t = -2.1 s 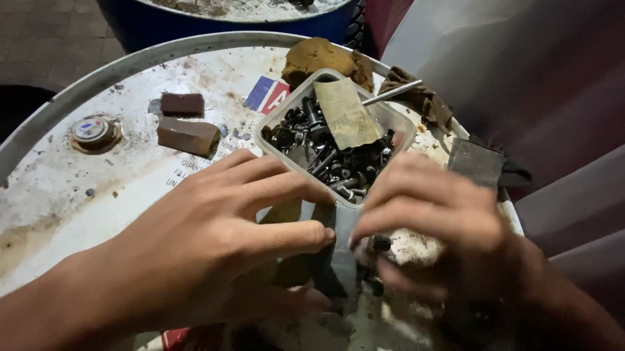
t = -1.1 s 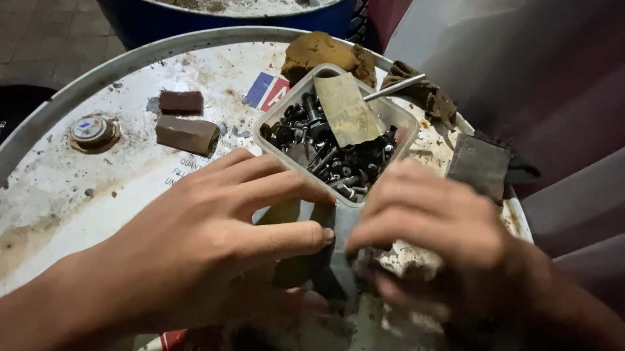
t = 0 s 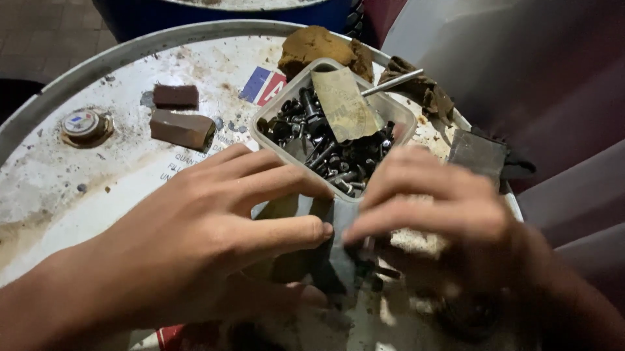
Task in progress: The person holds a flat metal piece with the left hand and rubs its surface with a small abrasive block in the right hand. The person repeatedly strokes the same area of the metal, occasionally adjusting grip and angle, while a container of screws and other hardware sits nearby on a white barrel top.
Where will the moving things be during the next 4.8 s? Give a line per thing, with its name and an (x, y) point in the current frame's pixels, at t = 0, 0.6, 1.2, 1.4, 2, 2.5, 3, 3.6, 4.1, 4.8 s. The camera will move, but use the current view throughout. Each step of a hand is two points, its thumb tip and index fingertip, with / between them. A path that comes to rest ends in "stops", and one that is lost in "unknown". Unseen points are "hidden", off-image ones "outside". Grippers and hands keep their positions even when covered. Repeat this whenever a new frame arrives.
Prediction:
small Phillips-head screw: (365, 246) (357, 265) (359, 233) (358, 279) (362, 300) (361, 246) (361, 248) (358, 242) (360, 256) (357, 239)
right hand: (388, 271)/(345, 234) (349, 277)/(348, 258) (351, 241)/(352, 227) (363, 292)/(346, 266) (351, 307)/(344, 285) (369, 274)/(348, 242) (351, 259)/(350, 241) (354, 250)/(349, 240) (348, 270)/(345, 248) (346, 249)/(350, 237)

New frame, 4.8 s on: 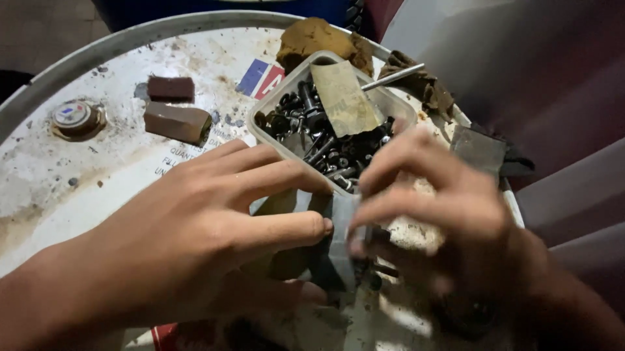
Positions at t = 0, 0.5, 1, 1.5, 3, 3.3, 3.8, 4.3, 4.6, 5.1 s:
small Phillips-head screw: (358, 236) (358, 266) (363, 210) (355, 244) (361, 249) (359, 237) (361, 292) (362, 253) (364, 242) (372, 247)
left hand: (327, 299)/(321, 239) (322, 298)/(327, 237) (327, 300)/(327, 238) (325, 307)/(333, 241) (323, 308)/(335, 240) (325, 307)/(334, 241) (324, 306)/(324, 243) (323, 302)/(330, 240) (324, 305)/(329, 240) (326, 303)/(339, 239)
right hand: (347, 246)/(351, 234) (344, 284)/(339, 253) (352, 221)/(362, 202) (387, 245)/(349, 233) (351, 260)/(344, 237) (367, 255)/(354, 228) (356, 305)/(346, 280) (381, 296)/(346, 249) (386, 242)/(355, 244) (380, 253)/(363, 238)

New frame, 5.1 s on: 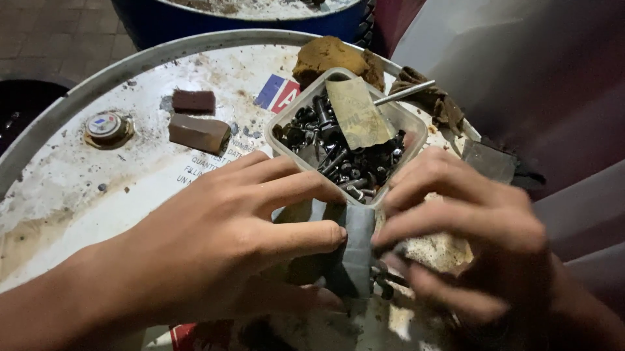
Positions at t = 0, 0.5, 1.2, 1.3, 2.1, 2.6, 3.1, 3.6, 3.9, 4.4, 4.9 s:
small Phillips-head screw: (385, 253) hidden hidden hidden hidden (347, 240) hidden hidden hidden (355, 209) (366, 213)
left hand: (340, 306)/(353, 245) (344, 294)/(343, 246) (329, 306)/(358, 241) (332, 307)/(347, 243) (330, 304)/(333, 252) (334, 303)/(336, 246) stops
right hand: (393, 259)/(375, 245) (398, 250)/(371, 231) (386, 236)/(384, 216) (384, 236)/(376, 222) (370, 209)/(374, 220) (350, 236)/(350, 231) (359, 230)/(369, 236) (366, 212)/(366, 212) (366, 213)/(372, 216) (362, 217)/(360, 206) (375, 218)/(373, 193)

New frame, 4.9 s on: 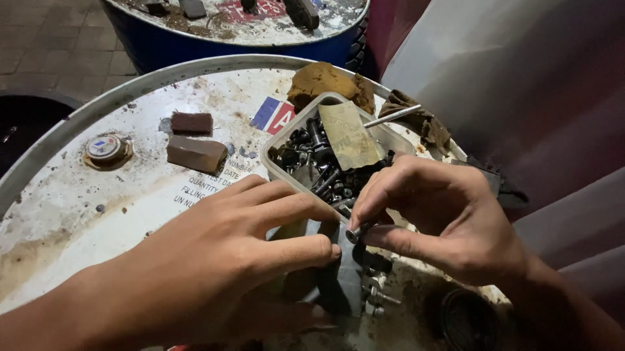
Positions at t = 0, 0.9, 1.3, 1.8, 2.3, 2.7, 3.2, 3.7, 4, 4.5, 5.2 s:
small Phillips-head screw: (356, 233) (365, 212) (361, 220) (368, 214) (363, 222) (361, 219) hidden hidden hidden (353, 256) (360, 247)
right hand: (365, 238)/(363, 215) (379, 213)/(369, 203) (372, 232)/(364, 208) (372, 226)/(357, 210) (369, 232)/(352, 210) (371, 226)/(373, 204) (372, 259)/(353, 259) (372, 276)/(344, 250) (365, 278)/(338, 249) (362, 269)/(352, 244) (366, 264)/(358, 232)

